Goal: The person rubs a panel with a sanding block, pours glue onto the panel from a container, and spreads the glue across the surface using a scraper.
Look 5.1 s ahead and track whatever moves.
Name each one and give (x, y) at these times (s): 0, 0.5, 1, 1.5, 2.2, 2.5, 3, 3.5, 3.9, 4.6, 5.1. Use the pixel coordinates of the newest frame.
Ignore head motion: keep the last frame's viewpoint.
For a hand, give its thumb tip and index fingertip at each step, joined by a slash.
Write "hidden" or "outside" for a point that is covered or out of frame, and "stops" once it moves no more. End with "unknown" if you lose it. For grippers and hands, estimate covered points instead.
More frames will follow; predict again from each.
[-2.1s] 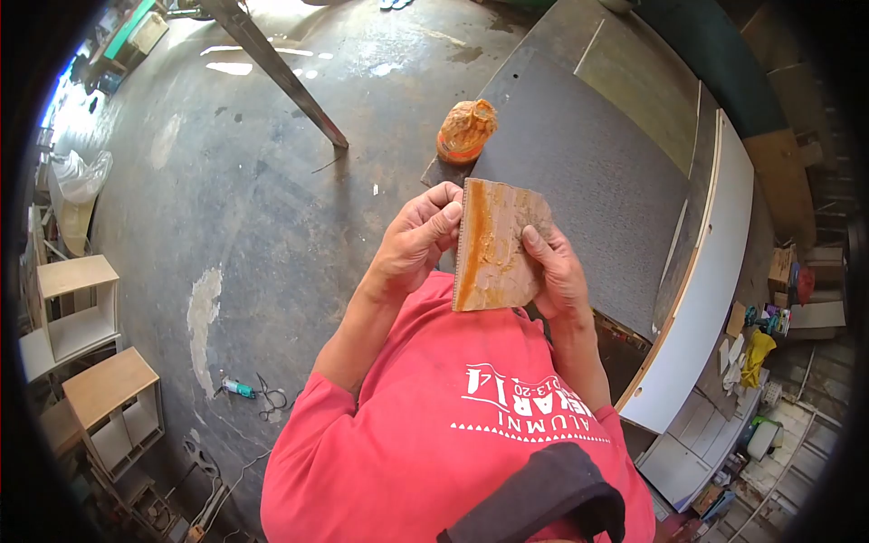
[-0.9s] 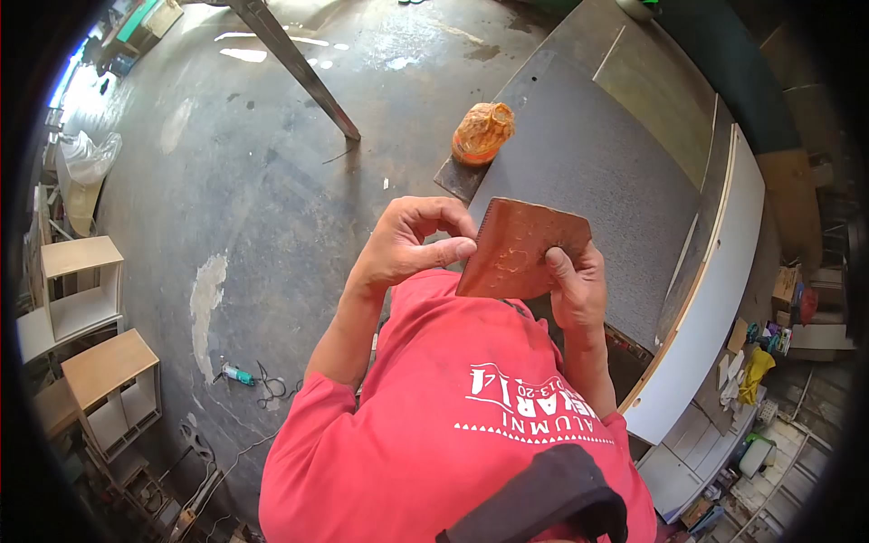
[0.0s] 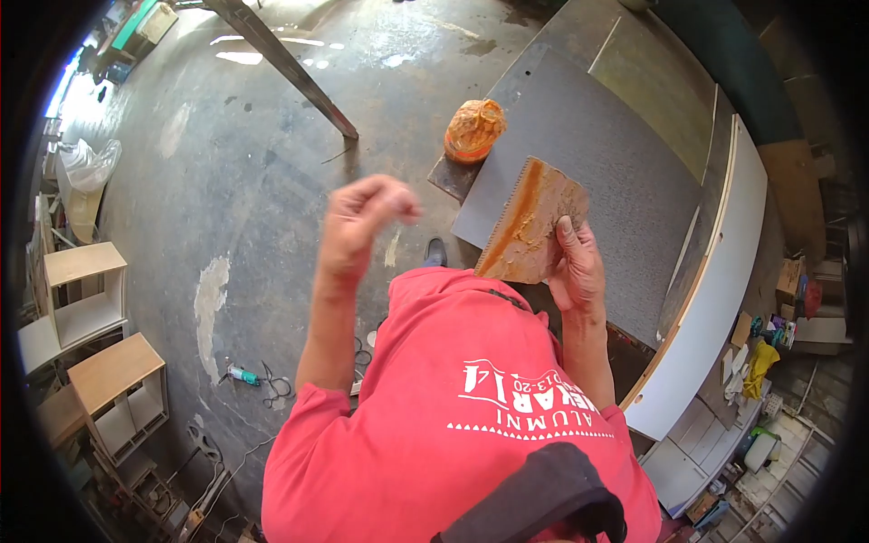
brown notched glue scraper: (535, 224) (514, 236) (564, 243) (523, 287) (587, 219) (567, 226) (551, 234) (590, 241) (548, 243) (533, 243) (535, 241)
left hand: (391, 190)/(404, 207) (479, 235)/(474, 240) (275, 188)/(272, 186) (442, 257)/(451, 230) (251, 201)/(260, 218) (350, 196)/(359, 183) (490, 269)/(484, 267) (316, 186)/(324, 198) (477, 250)/(481, 249) (482, 248)/(483, 248) (486, 274)/(483, 271)
right hand: (568, 220)/(553, 196) (545, 230)/(528, 208) (578, 265)/(586, 247) (525, 299)/(531, 282) (610, 226)/(596, 204) (603, 234)/(596, 205) (587, 240)/(578, 210) (621, 247)/(610, 220) (587, 248)/(579, 221) (569, 243)/(560, 216) (567, 235)/(562, 207)

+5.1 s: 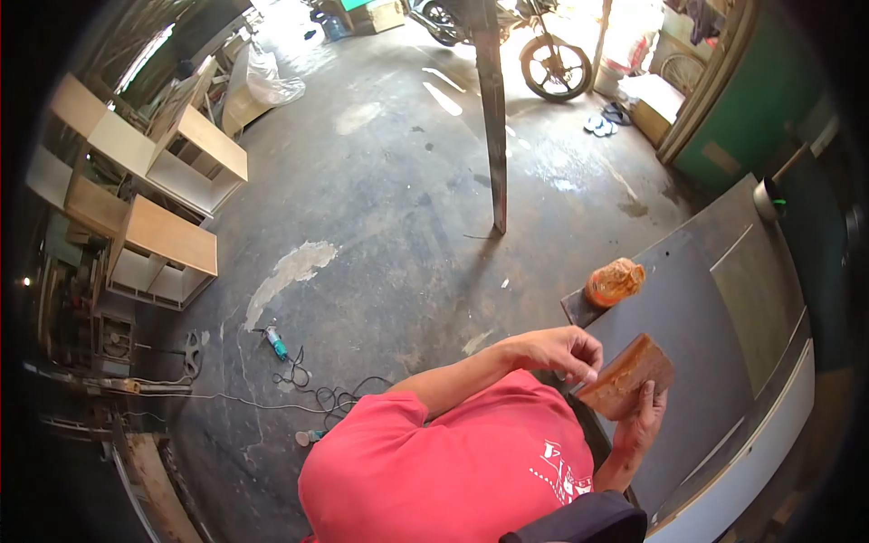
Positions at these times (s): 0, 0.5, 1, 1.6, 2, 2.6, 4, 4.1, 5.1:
brown notched glue scraper: (626, 379) (646, 356) (622, 357) (611, 360) (637, 354) (639, 356) (645, 356) (644, 357) (593, 390)
left hand: (593, 380)/(589, 378) (521, 287)/(517, 286) (525, 271)/(530, 253) (596, 335)/(593, 337) (496, 225)/(492, 241) (588, 353)/(591, 353) (594, 358)/(601, 335) (595, 360)/(600, 337) (585, 320)/(577, 338)
right hand: (650, 382)/(654, 363) (650, 371)/(660, 355) (617, 380)/(624, 369) (631, 363)/(628, 345) (660, 356)/(651, 339) (662, 364)/(662, 349) (666, 370)/(670, 351) (665, 371)/(669, 351) (588, 419)/(594, 413)

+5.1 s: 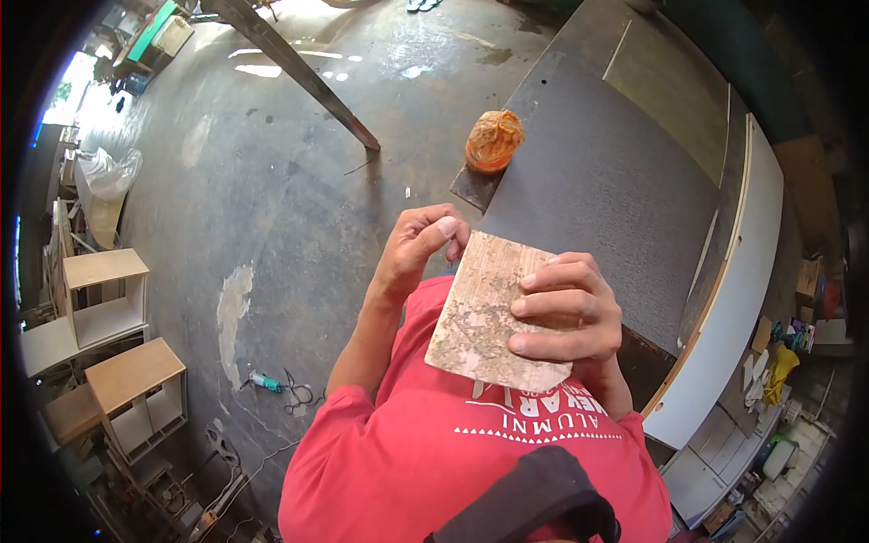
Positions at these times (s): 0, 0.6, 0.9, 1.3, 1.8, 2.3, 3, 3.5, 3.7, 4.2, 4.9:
brown notched glue scraper: (500, 311) (559, 227) (554, 213) (581, 211) (529, 226) (514, 205) (514, 206) (514, 207) (517, 208) (553, 204) (529, 241)
left hand: (452, 222)/(459, 243) (469, 228)/(456, 253) (420, 214)/(412, 248) (358, 196)/(332, 173) (481, 225)/(496, 229) (488, 214)/(498, 229) (497, 223)/(502, 232) (496, 220)/(500, 230) (498, 224)/(498, 232) (521, 277)/(536, 216) (510, 246)/(523, 226)
right hand: (516, 346)/(513, 343) (596, 245)/(592, 215) (592, 223)/(579, 199) (617, 224)/(606, 204) (561, 222)/(549, 205) (503, 263)/(508, 249) (506, 256)/(514, 251) (506, 264)/(510, 257) (504, 267)/(508, 261) (530, 245)/(537, 242) (540, 248)/(546, 246)

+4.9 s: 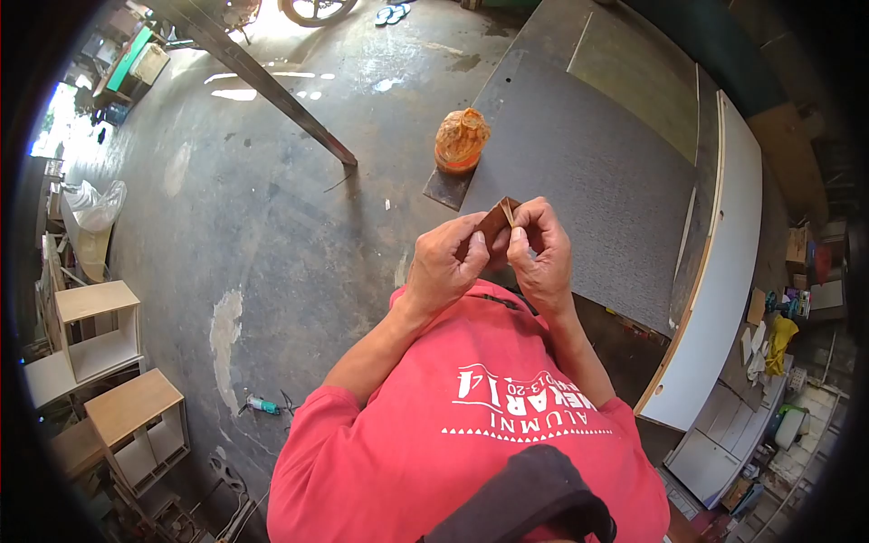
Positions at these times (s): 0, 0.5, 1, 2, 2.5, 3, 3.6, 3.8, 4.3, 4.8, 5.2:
brown notched glue scraper: (497, 228) (503, 241) (482, 211) (459, 186) (619, 247) (678, 278) (696, 294) (696, 301) (696, 301) (698, 303) (703, 301)
orange glue bottle: (460, 141) (460, 141) (460, 141) (460, 141) (460, 141) (531, 71) (643, 152) (647, 156) hidden hidden hidden
left hand: (479, 235)/(490, 214) (507, 251)/(507, 240) (461, 210)/(470, 208) (427, 200)/(443, 185) (469, 165)/(440, 106) (557, 70)/(552, 39) (654, 164)/(641, 137) (657, 166)/(646, 141) unknown
right hand: (509, 234)/(515, 231) (533, 223)/(541, 217) (535, 218)/(537, 213) (501, 222)/(515, 179) (625, 260)/(621, 248) (687, 291)/(685, 286) (701, 300)/(696, 291) (702, 308)/(696, 300) (702, 308)/(694, 301) (704, 310)/(698, 302) (707, 309)/(702, 301)

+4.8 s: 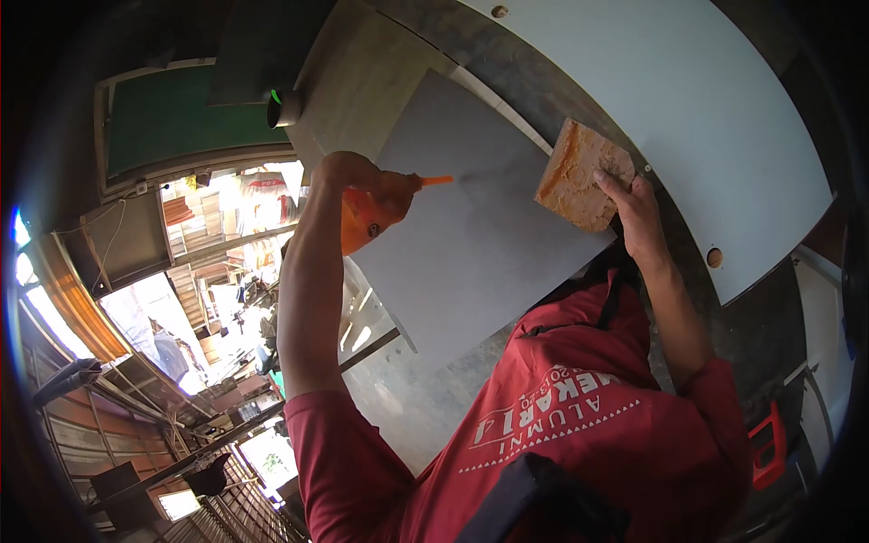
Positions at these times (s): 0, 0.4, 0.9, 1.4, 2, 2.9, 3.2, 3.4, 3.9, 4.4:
brown notched glue scraper: (584, 176) (581, 170) (425, 221) (410, 243) (473, 248) (539, 209) (537, 229) (536, 250) (510, 243) (457, 211)
orange glue bottle: hidden hidden (344, 268) (303, 235) (331, 144) (331, 144) (331, 144) (340, 133) (337, 168) (333, 172)
right hand: (598, 171)/(592, 163) (592, 173)/(587, 161) (457, 217)/(423, 213) (433, 246)/(412, 241) (496, 257)/(467, 244) (548, 222)/(547, 210) (541, 245)/(550, 227) (539, 266)/(550, 252) (511, 258)/(522, 244) (473, 215)/(461, 204)

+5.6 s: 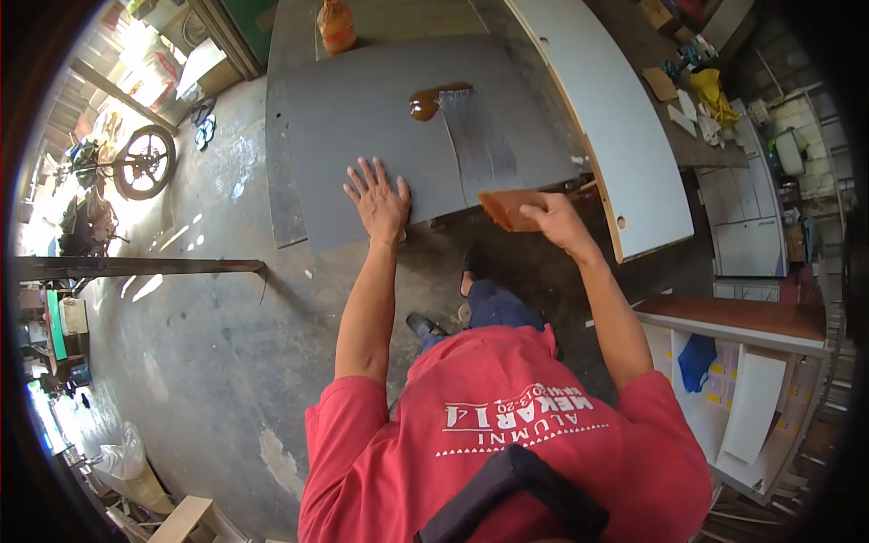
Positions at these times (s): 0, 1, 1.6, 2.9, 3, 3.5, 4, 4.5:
brown notched glue scraper: (513, 209) (460, 44) (471, 64) (478, 41) (478, 43) (487, 52) (526, 166) (549, 127)
right hand: (523, 211)/(513, 203) (459, 49)/(452, 40) (477, 67)/(466, 65) (476, 46)/(470, 39) (474, 47)/(471, 40) (491, 56)/(480, 53) (538, 170)/(522, 165) (559, 126)/(551, 122)

